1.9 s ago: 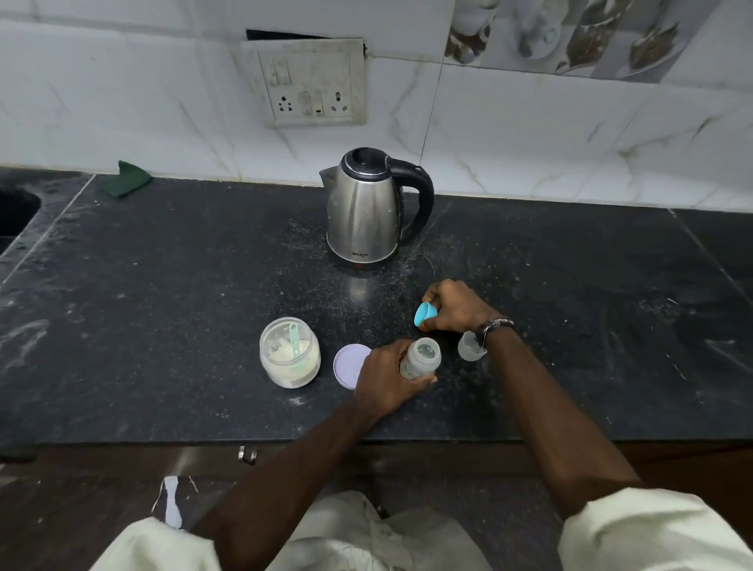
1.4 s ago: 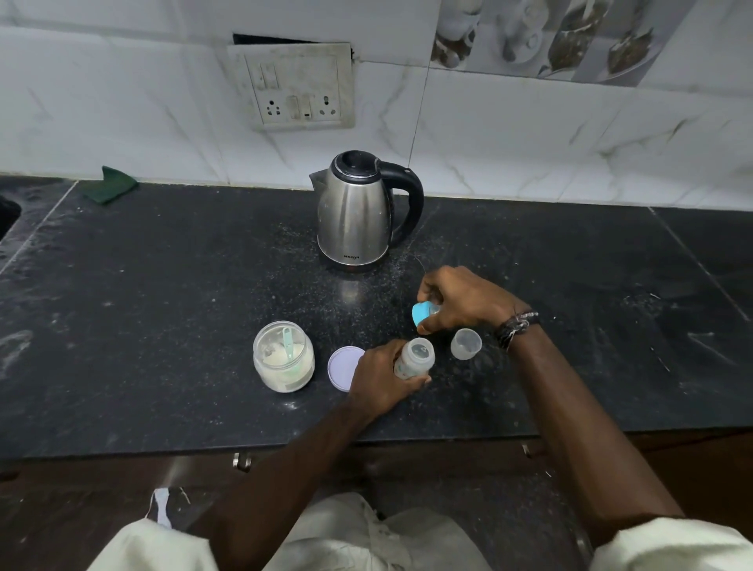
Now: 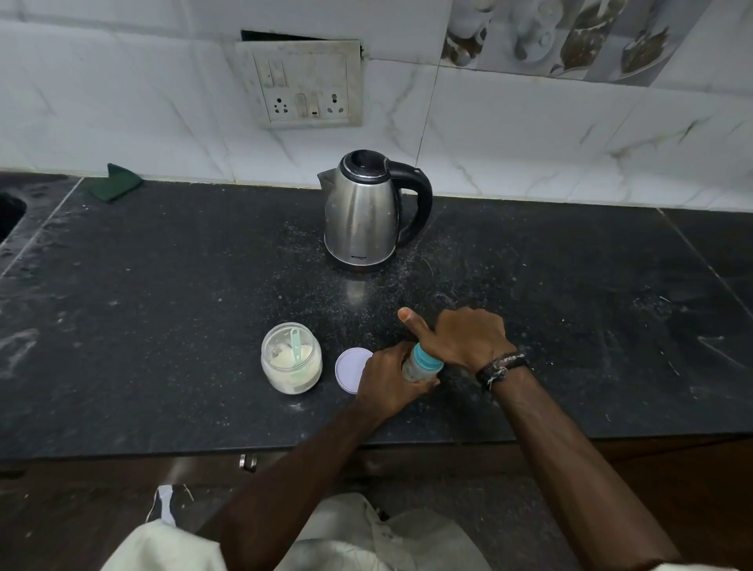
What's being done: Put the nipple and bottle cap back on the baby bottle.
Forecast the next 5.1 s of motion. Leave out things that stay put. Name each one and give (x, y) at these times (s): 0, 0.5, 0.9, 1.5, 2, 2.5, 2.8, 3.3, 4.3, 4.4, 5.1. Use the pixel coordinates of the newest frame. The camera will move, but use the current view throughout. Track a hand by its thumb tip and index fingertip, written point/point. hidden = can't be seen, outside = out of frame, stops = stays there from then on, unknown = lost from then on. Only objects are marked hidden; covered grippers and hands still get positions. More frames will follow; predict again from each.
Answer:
clear dome bottle cap: (475, 345) (475, 345) (475, 345) (475, 345) (475, 345) (475, 345) (475, 345) (474, 344) (434, 346) (430, 349) (429, 351)
right hand: (401, 314)/(451, 353) (413, 343)/(433, 330) (417, 357)/(426, 331) (406, 347)/(434, 333) (411, 350)/(443, 342) (409, 346)/(439, 351) (484, 332)/(494, 318) (459, 356)/(480, 335) (433, 365)/(417, 335) (433, 367)/(417, 341) (430, 374)/(414, 341)

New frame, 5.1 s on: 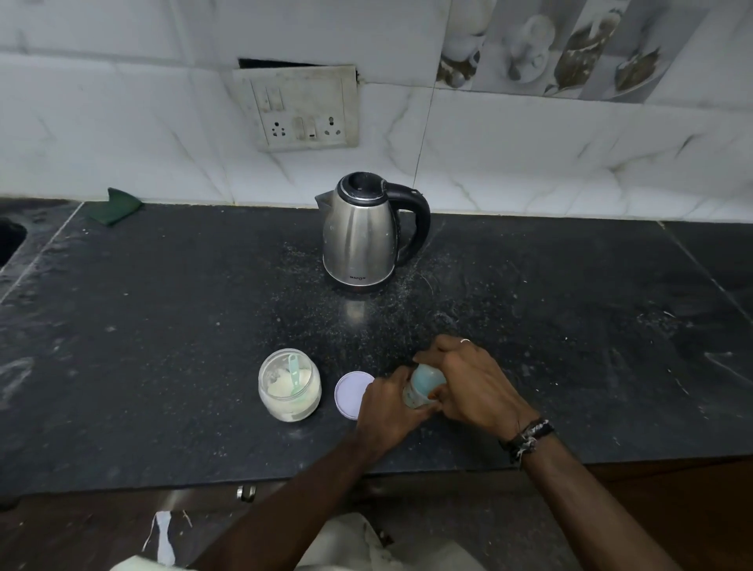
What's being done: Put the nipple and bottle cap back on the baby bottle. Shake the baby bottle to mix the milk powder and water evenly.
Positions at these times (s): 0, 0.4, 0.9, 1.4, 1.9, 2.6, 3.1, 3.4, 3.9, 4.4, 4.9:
clear baby bottle: (415, 392) (418, 393) (426, 385) (417, 366) (417, 366) (416, 377) (442, 351) (449, 336) (450, 336) (442, 342) (441, 343)
nipple with blue screw ring: (424, 383) (426, 381) (432, 363) (437, 335) (427, 335) (431, 336) (472, 312) (489, 312) (487, 309) (469, 306) (455, 306)
clear dome bottle cap: (429, 378) (430, 371) (436, 348) (446, 319) (429, 316) (437, 319) (482, 302) (504, 304) (501, 300) (480, 292) (461, 288)
left hand: (446, 402)/(415, 379) (437, 407)/(413, 356) (242, 313)/(221, 282) (219, 375)/(211, 361) (224, 378)/(215, 364) stops
right hand: (431, 400)/(414, 365) (418, 406)/(441, 343) (418, 387)/(430, 361) (413, 363)/(427, 341) (404, 348)/(418, 332) (414, 355)/(421, 342) (450, 329)/(445, 326) (459, 329)/(457, 321) (464, 318)/(460, 322) (455, 318)/(452, 313) (440, 328)/(443, 307)

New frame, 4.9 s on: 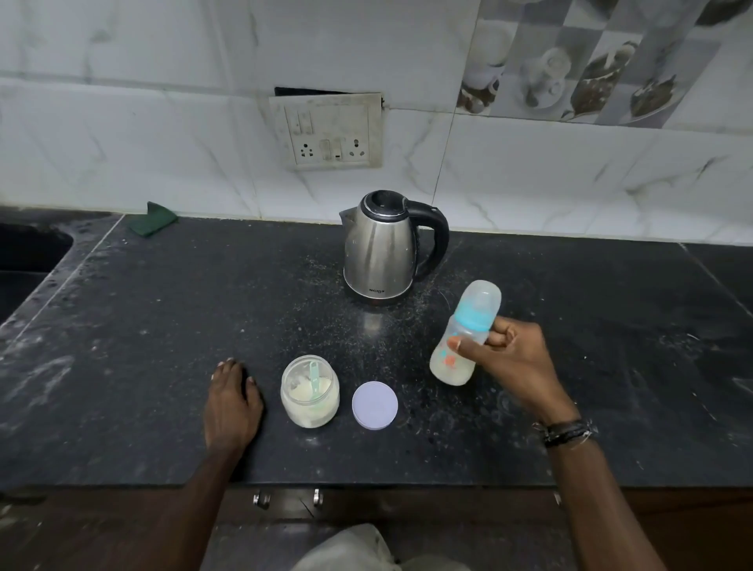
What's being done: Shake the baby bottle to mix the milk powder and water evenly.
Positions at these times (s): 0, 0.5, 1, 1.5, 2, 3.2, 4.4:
clear baby bottle: (459, 353) (446, 352) (447, 347) (451, 359) (453, 365) (456, 354) (451, 370)
nipple with blue screw ring: (473, 318) (462, 314) (472, 315) (462, 326) (459, 332) (473, 321) (463, 331)
clear dome bottle cap: (480, 299) (470, 295) (484, 298) (469, 306) (463, 312) (482, 301) (469, 309)
right hand: (458, 338)/(461, 319) (446, 338)/(453, 319) (449, 342)/(458, 326) (441, 345)/(455, 325) (438, 355)/(453, 332) (448, 344)/(465, 323) (444, 353)/(455, 338)

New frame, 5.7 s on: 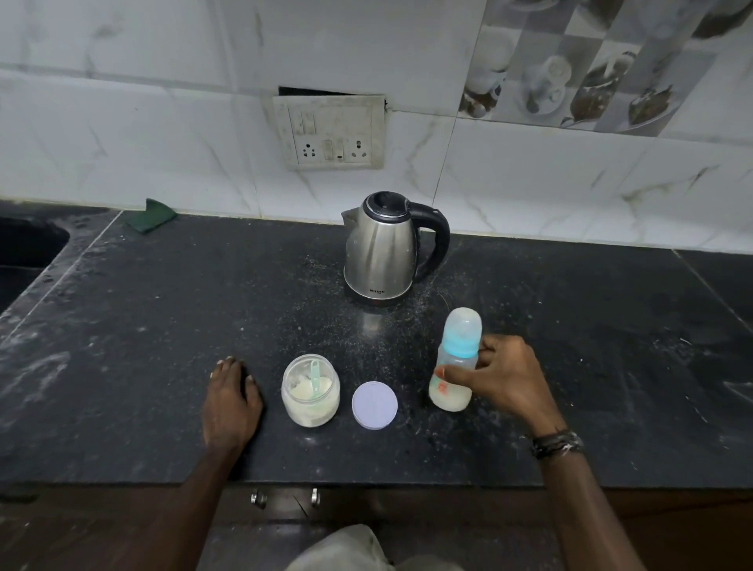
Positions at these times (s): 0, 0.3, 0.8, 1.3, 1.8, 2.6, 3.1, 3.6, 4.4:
clear baby bottle: (454, 381) (447, 363) (454, 375) (450, 370) (453, 363) (444, 369) (448, 365) (452, 372) (453, 358)
nipple with blue screw ring: (460, 345) (470, 332) (462, 340) (468, 334) (473, 334) (469, 335) (471, 334) (469, 340) (483, 328)
clear dome bottle cap: (464, 325) (482, 314) (467, 321) (476, 316) (483, 317) (481, 318) (484, 318) (479, 322) (496, 316)
right hand: (440, 361)/(454, 348) (447, 357)/(458, 342) (441, 357)/(454, 340) (447, 357)/(457, 341) (449, 357)/(459, 339) (447, 360)/(454, 346) (448, 358)/(454, 341) (449, 360)/(455, 345) (459, 349)/(460, 346)

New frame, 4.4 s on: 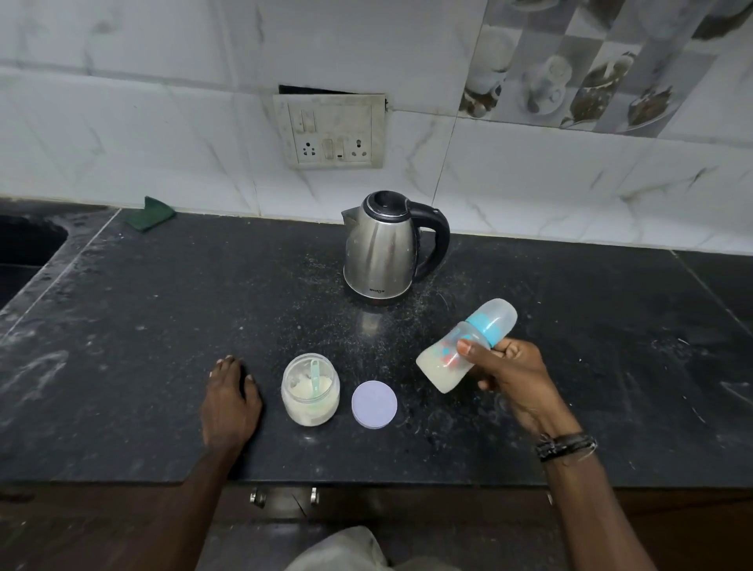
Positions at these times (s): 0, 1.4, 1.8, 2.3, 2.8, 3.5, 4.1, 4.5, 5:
clear baby bottle: (453, 357) (453, 373) (446, 377) (448, 386) (440, 380) (443, 374) (442, 379) (449, 378) (442, 381)
nipple with blue screw ring: (484, 327) (462, 340) (459, 342) (459, 349) (463, 344) stops
clear dome bottle cap: (497, 316) (468, 321) (466, 324) (463, 331) (474, 327) (475, 324) (469, 324) stops
right hand: (459, 348)/(460, 345) (442, 367)/(450, 344) (440, 371)/(445, 349) (443, 377)/(448, 355) (443, 373)/(449, 358) (442, 364)/(449, 353) (443, 367)/(449, 353) (439, 364)/(448, 349) (441, 370)/(447, 356)

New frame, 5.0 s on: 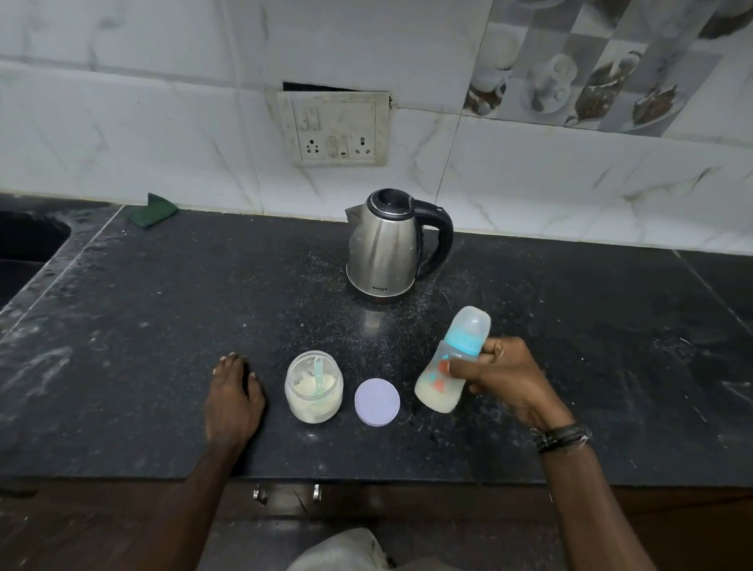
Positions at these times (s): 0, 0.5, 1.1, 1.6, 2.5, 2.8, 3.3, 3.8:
clear baby bottle: (446, 379) (446, 370) (447, 381) (453, 382) (457, 368) (466, 354) (462, 356) (453, 366)
nipple with blue screw ring: (464, 340) (466, 338) (462, 341) (469, 342) (480, 330) (487, 313) (484, 315) (467, 324)
clear dome bottle cap: (471, 324) (476, 321) (469, 323) (476, 325) (489, 313) (497, 297) (493, 297) (474, 305)
right hand: (445, 368)/(451, 354) (445, 366)/(452, 348) (446, 369)/(449, 355) (449, 372)/(456, 363) (459, 354)/(461, 341) (476, 330)/(469, 324) (470, 332)/(467, 325) (456, 345)/(454, 332)

